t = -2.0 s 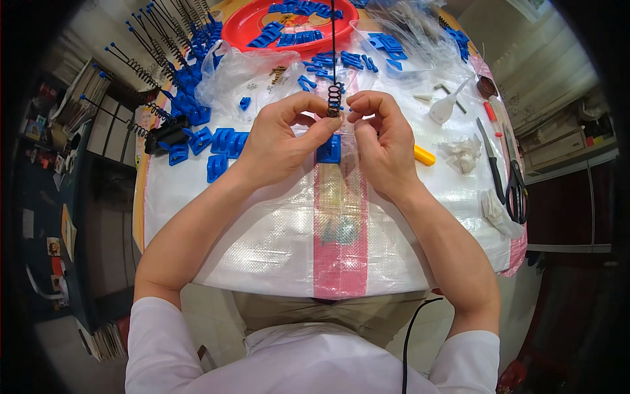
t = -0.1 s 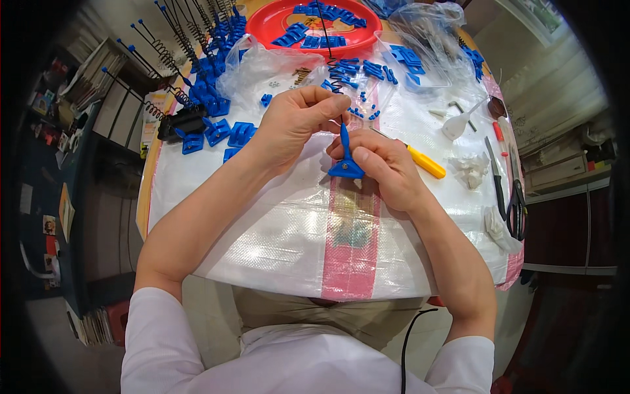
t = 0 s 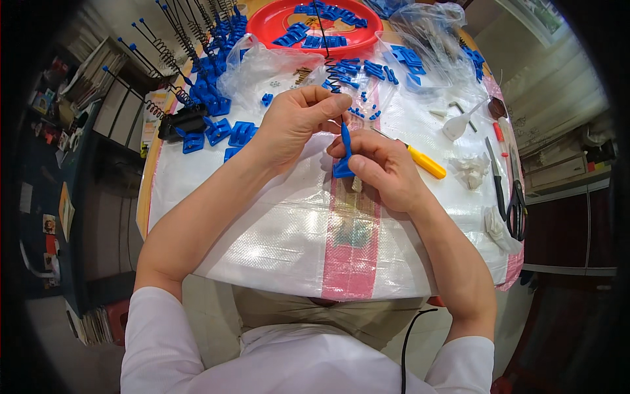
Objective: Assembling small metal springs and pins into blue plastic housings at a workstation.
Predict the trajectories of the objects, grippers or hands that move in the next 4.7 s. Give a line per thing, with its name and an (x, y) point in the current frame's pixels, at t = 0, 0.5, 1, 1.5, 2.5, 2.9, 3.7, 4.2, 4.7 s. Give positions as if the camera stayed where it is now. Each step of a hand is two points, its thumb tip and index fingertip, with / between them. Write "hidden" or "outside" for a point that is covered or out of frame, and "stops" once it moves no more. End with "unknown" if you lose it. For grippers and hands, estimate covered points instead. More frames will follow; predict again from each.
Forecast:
black coiled spring antenna with blue plastic base: (335, 85) (335, 83) (340, 87) (340, 87) (341, 88) (338, 85) (338, 85) (348, 95) (344, 92)
left hand: (343, 97)/(344, 108) (340, 95)/(344, 107) (334, 89)/(352, 89) (337, 92)/(347, 94) (338, 93)/(350, 90) (338, 94)/(347, 89) (334, 94)/(348, 90) (341, 103)/(358, 94) (341, 104)/(357, 95)
right hand: (347, 163)/(338, 157) (340, 172)/(335, 156) (340, 170)/(337, 154) (341, 171)/(335, 154) (342, 174)/(336, 154) (342, 173)/(335, 155) (358, 148)/(337, 151) (350, 154)/(340, 156) (351, 151)/(341, 155)

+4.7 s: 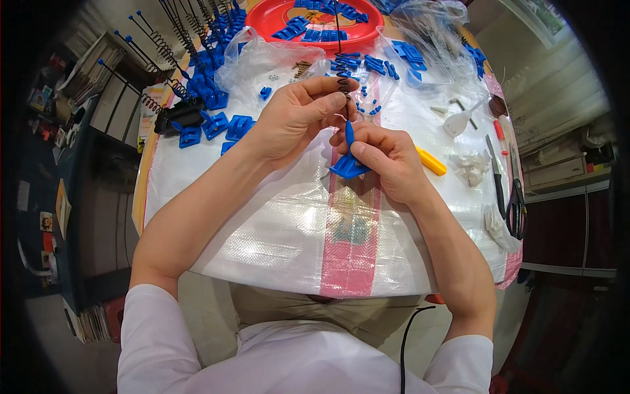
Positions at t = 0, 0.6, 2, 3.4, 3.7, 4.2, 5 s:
black coiled spring antenna with blue plastic base: (345, 86) (337, 83) (347, 93) (402, 86) (401, 87) (389, 86) (386, 87)
left hand: (341, 98)/(358, 89) (341, 95)/(356, 87) (342, 98)/(357, 86) (348, 116)/(357, 109) (361, 118)/(363, 122) (357, 124)/(366, 135) (355, 126)/(366, 132)
right hand: (351, 146)/(341, 149) (349, 148)/(343, 147) (356, 139)/(342, 136) (377, 116)/(368, 107) (383, 112)/(371, 103) (379, 116)/(362, 114) (370, 121)/(358, 113)

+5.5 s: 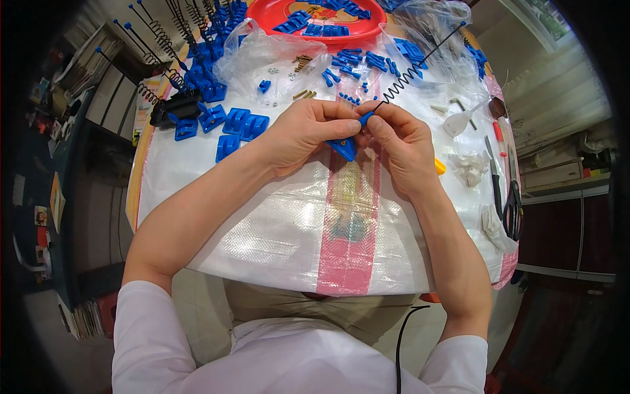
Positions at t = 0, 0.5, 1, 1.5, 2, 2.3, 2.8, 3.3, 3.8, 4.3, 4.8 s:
black coiled spring antenna with blue plastic base: (397, 88) (397, 88) (389, 89) (385, 89) (385, 90) (385, 91) (386, 99) (381, 107) stops
left hand: (359, 124)/(364, 128) (358, 126)/(360, 133) (357, 129)/(359, 134) (355, 132)/(358, 138) (354, 134)/(357, 139) (355, 136)/(359, 138) (353, 141)/(359, 139) (352, 139)/(363, 129) (351, 141)/(358, 132) stops
right hand: (371, 119)/(359, 109) (370, 118)/(361, 112) (365, 121)/(355, 115) (363, 123)/(355, 121) (362, 125)/(357, 125) (362, 127)/(356, 126) (361, 135)/(361, 130) (366, 133)/(363, 120) (365, 137)/(364, 126) stops

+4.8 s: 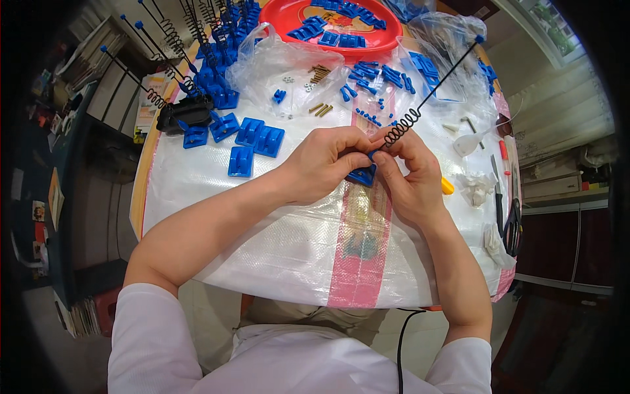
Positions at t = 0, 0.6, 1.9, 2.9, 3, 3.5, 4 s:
black coiled spring antenna with blue plastic base: (400, 129) (397, 127) (393, 137) (392, 138) (391, 138) (386, 140) (385, 140)

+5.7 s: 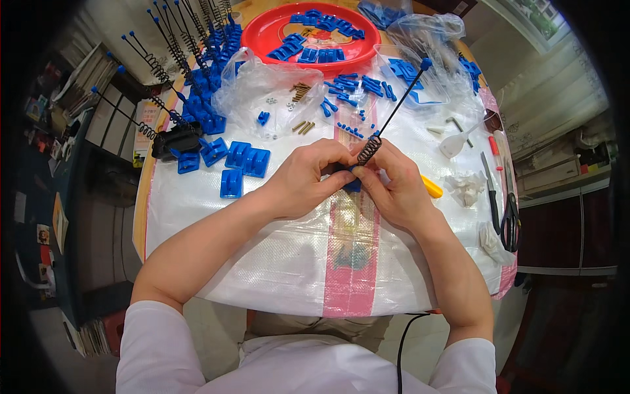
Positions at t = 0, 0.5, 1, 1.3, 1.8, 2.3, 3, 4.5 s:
black coiled spring antenna with blue plastic base: (369, 151) (369, 150) (369, 150) (369, 150) (369, 150) (369, 150) (368, 151) (357, 157)

